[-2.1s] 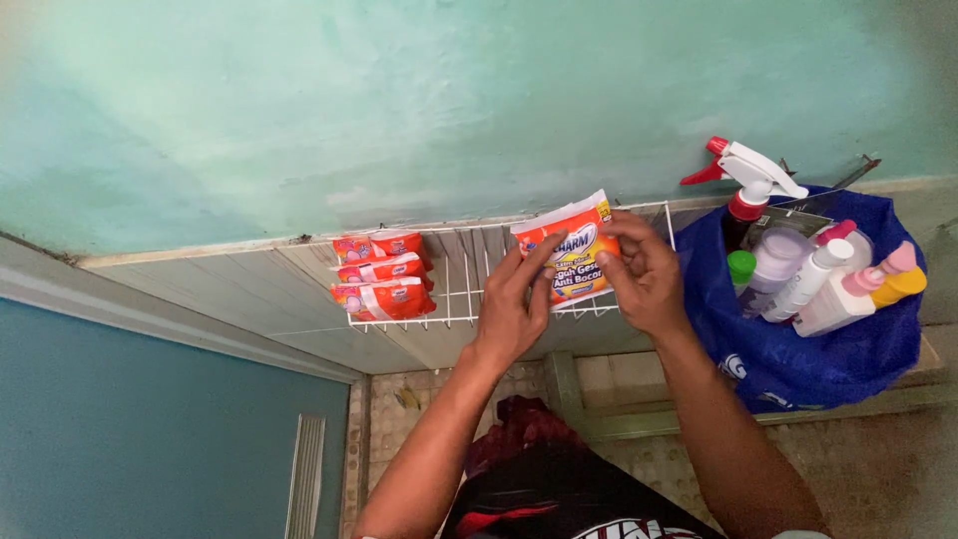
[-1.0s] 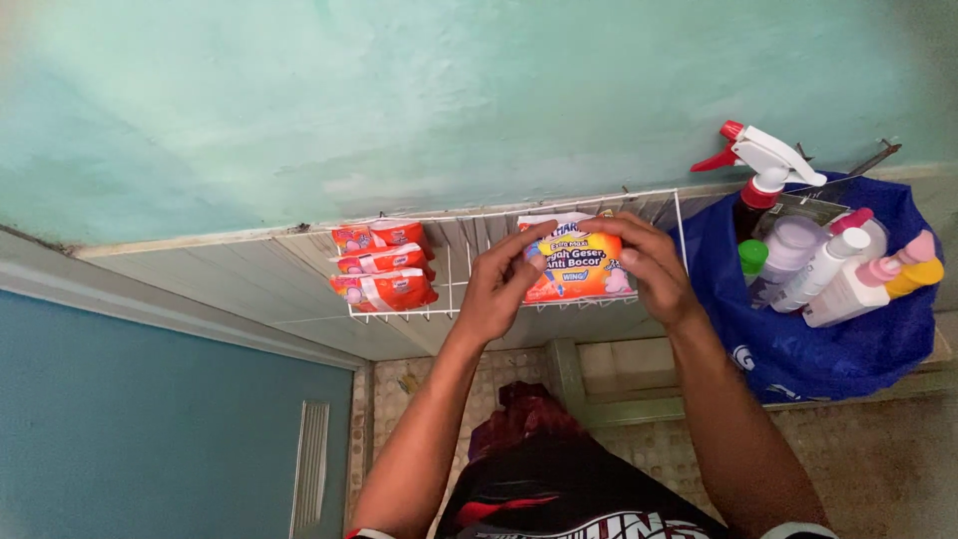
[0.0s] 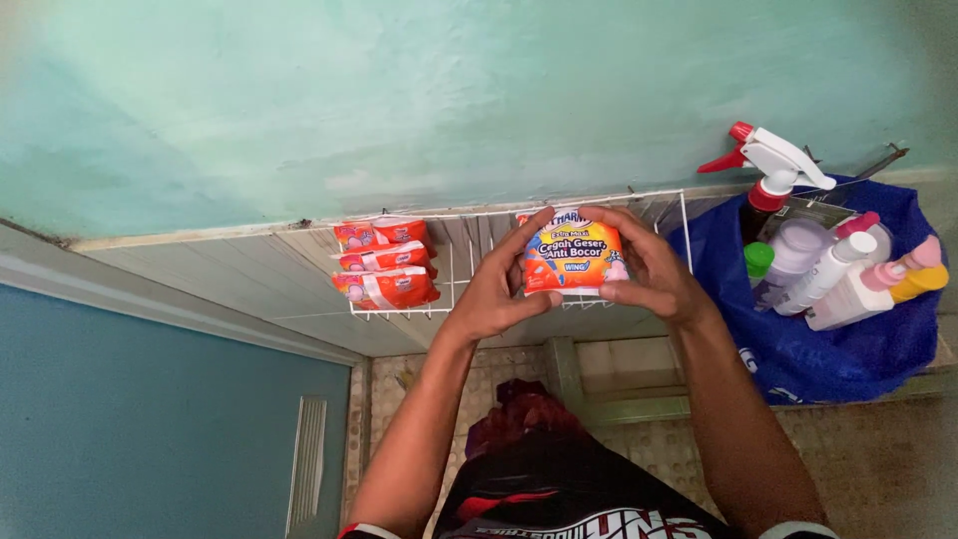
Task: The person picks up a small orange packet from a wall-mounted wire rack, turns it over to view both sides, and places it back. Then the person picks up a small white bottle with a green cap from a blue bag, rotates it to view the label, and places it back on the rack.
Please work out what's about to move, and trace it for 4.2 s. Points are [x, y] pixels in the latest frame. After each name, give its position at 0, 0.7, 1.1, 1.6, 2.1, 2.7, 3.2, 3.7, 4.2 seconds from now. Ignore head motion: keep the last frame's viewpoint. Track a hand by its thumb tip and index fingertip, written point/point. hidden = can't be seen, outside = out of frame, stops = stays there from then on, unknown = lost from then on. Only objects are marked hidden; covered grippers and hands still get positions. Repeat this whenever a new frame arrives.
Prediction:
orange Charm sanitary pad packet: [572, 252] [569, 249] [574, 239] [580, 243] [575, 249] [487, 270] [366, 285] [349, 294] [365, 293]
left hand: [561, 305]/[549, 216] [559, 279]/[554, 216] [552, 266]/[561, 227] [555, 264]/[566, 255] [543, 262]/[555, 252] [457, 283]/[448, 271] [338, 298]/[327, 290] [328, 302]/[310, 298] [340, 301]/[322, 296]
right hand: [596, 302]/[579, 217] [598, 284]/[581, 219] [595, 255]/[590, 226] [595, 249]/[595, 250] [591, 253]/[597, 254] [509, 276]/[535, 217] [396, 283]/[396, 265] [377, 292]/[374, 273] [404, 290]/[395, 269]

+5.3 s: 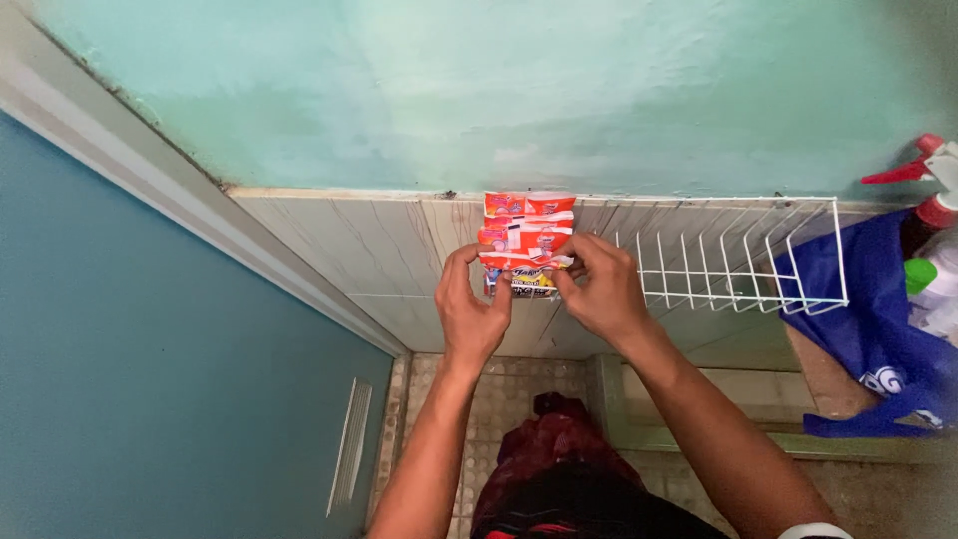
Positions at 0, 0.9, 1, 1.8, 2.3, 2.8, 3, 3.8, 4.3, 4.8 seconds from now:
orange Charm sanitary pad packet: [525, 269] [575, 277] [615, 282] stops
small white bottle with green cap: [912, 286] [912, 286] [912, 286] [912, 286] [912, 286] [912, 286] [912, 286] [876, 302] [898, 299] outside
left hand: [505, 278]/[492, 250] [610, 300]/[600, 294] [636, 304]/[625, 297] [861, 320]/[862, 305] outside [954, 320]/[952, 292] [916, 304]/[924, 275] [879, 311]/[901, 276] [893, 307]/[917, 269] outside
right hand: [556, 273]/[558, 261] [617, 300]/[629, 245] [633, 300]/[644, 250] [833, 316]/[842, 289] [929, 322]/[937, 297] [919, 320]/[933, 291] [906, 322]/[917, 289] [873, 323]/[866, 302] [894, 317]/[894, 296] outside

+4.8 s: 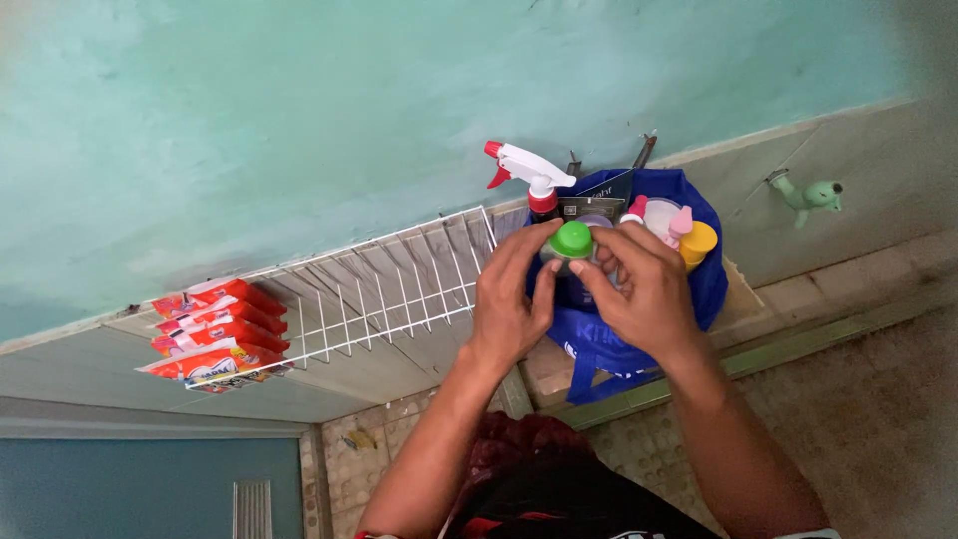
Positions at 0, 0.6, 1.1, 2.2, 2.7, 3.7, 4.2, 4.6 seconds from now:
small white bottle with green cap: [569, 256] [550, 271] [452, 288] [384, 277] [379, 269] stops
left hand: [553, 259]/[562, 224] [546, 268]/[535, 222] [454, 277]/[435, 242] [404, 290]/[385, 239] [398, 289]/[382, 234] stops
right hand: [577, 262]/[579, 239] [561, 261]/[559, 230] [480, 284]/[479, 230] [428, 278]/[427, 222] stops

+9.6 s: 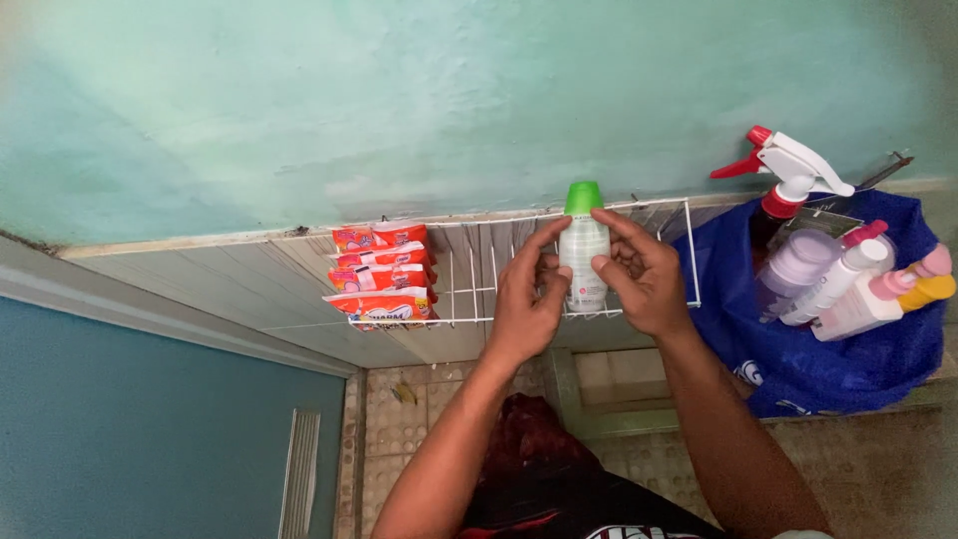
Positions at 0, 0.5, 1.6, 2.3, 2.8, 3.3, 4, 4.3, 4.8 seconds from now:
small white bottle with green cap: [584, 250] [586, 242] [587, 236] [592, 237] [592, 238] [593, 235] stops
right hand: [597, 261]/[598, 215] [597, 261]/[612, 209] [601, 254]/[612, 204] [605, 251]/[613, 202] [606, 252]/[614, 204] [604, 250]/[616, 200] stops

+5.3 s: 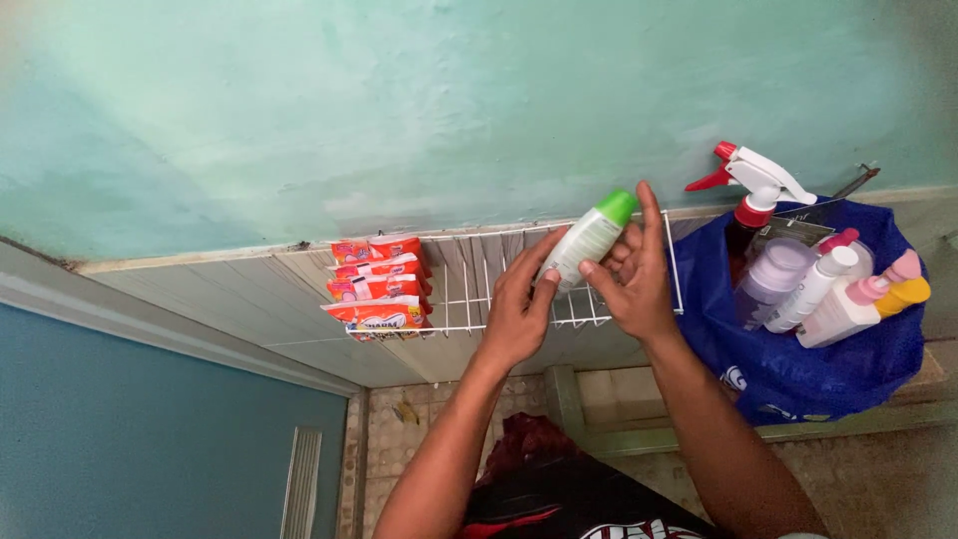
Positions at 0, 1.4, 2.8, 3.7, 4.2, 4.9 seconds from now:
left hand: [553, 275]/[564, 228] [547, 266]/[535, 229] [543, 279]/[541, 237] [544, 271]/[536, 238] [546, 266]/[538, 237] [547, 267]/[541, 246]
right hand: [583, 266]/[646, 190] [571, 268]/[613, 239] [602, 264]/[602, 226] [606, 259]/[605, 227] [605, 256]/[603, 233] [608, 250]/[606, 235]

